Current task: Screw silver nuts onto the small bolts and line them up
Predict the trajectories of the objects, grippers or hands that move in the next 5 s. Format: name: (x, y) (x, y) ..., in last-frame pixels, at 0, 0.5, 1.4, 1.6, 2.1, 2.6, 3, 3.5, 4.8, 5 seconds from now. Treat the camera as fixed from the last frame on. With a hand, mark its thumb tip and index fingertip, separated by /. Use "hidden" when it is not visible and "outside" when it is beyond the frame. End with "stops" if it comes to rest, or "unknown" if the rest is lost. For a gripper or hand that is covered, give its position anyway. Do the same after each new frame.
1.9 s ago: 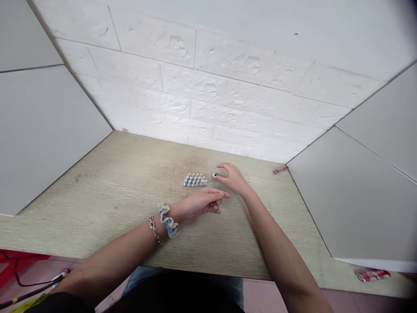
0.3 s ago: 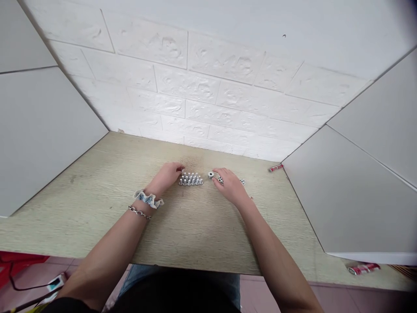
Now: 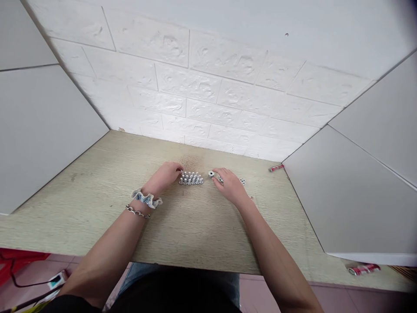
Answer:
left hand: (180, 172)/(184, 174) (179, 174)/(183, 176) (178, 170)/(179, 173) (174, 164)/(175, 168) (190, 183)/(188, 171) (184, 188)/(184, 167) (184, 190)/(184, 164) (188, 189)/(187, 173) (193, 188)/(194, 167) (198, 188)/(196, 167)
right hand: (214, 179)/(211, 172) (213, 180)/(210, 174) (213, 181)/(209, 175) (212, 181)/(208, 176) (209, 184)/(203, 180) stops

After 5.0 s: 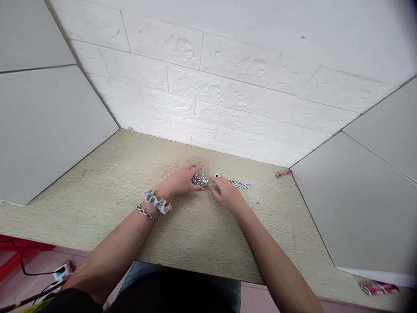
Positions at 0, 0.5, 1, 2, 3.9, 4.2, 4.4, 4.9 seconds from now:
left hand: (203, 189)/(202, 168) (204, 189)/(201, 165) (208, 185)/(203, 161) (187, 159)/(192, 152) (180, 152)/(182, 148) (180, 152)/(183, 148) stops
right hand: (212, 187)/(208, 181) (212, 188)/(208, 181) (214, 183)/(219, 164) (261, 178)/(256, 177) unknown

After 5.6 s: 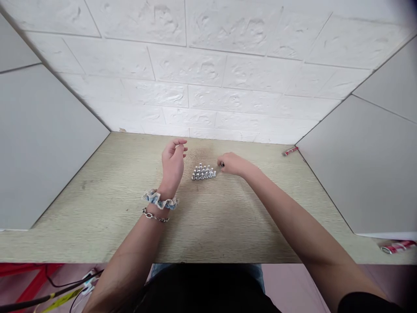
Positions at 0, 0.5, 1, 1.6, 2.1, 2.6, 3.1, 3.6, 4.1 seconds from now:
large round silver nut: (222, 164) (222, 164) (221, 165) (223, 163) (224, 166) (213, 179) (214, 181) (217, 184) (219, 186)
left hand: (182, 146)/(187, 143) (184, 146)/(190, 145) (186, 147)/(191, 145) (201, 156)/(207, 154) (213, 161)/(224, 163) (212, 166)/(216, 173) (216, 167)/(219, 170) (215, 170)/(224, 174) (220, 169)/(225, 179)
right hand: (223, 170)/(219, 168) (226, 169)/(222, 170) (225, 171)/(220, 171) (224, 169)/(220, 167) (225, 173)/(220, 174) (219, 182)/(217, 186) (219, 183)/(217, 185) (225, 168)/(225, 164) (223, 170)/(224, 171)

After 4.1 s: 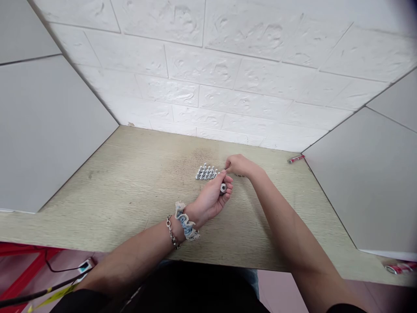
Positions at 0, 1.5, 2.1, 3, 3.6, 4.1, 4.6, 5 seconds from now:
large round silver nut: (223, 188) (223, 189) (224, 189) (235, 181) (232, 182) (238, 184) stops
left hand: (225, 171)/(230, 181) (222, 169)/(232, 180) (223, 169)/(233, 178) (230, 174)/(242, 177) (221, 167)/(245, 175) (232, 176)/(247, 177) (237, 182)/(247, 181) (240, 184)/(248, 186)
right hand: (227, 172)/(228, 173) (224, 193)/(224, 193) (223, 191)/(222, 193) (235, 185)/(232, 187) (234, 185)/(231, 189) (237, 190)/(234, 189) (234, 190)/(233, 191) (235, 192)/(232, 192)

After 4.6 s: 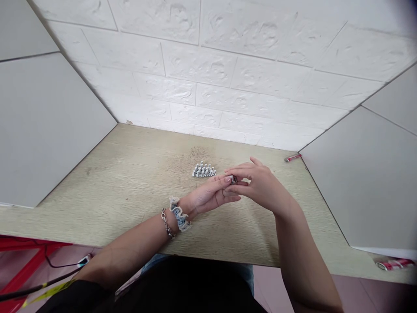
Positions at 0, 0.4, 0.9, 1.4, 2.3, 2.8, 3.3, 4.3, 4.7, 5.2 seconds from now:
large round silver nut: (233, 179) (233, 181) (232, 181) (232, 182) (231, 181) (231, 181) (234, 167) (224, 158) stops
left hand: (231, 179)/(241, 178) (234, 181)/(241, 183) (233, 181)/(242, 182) (235, 183)/(242, 183) (233, 181)/(242, 181) (231, 180)/(237, 181) (219, 167)/(238, 180) (219, 167)/(243, 192) (221, 168)/(243, 192) (229, 174)/(244, 194)
right hand: (227, 187)/(227, 188) (228, 189)/(226, 188) (228, 188)/(224, 185) (227, 189)/(219, 184) (226, 189)/(220, 181) (225, 186)/(222, 184) (231, 170)/(231, 171) (224, 163)/(226, 161) stops

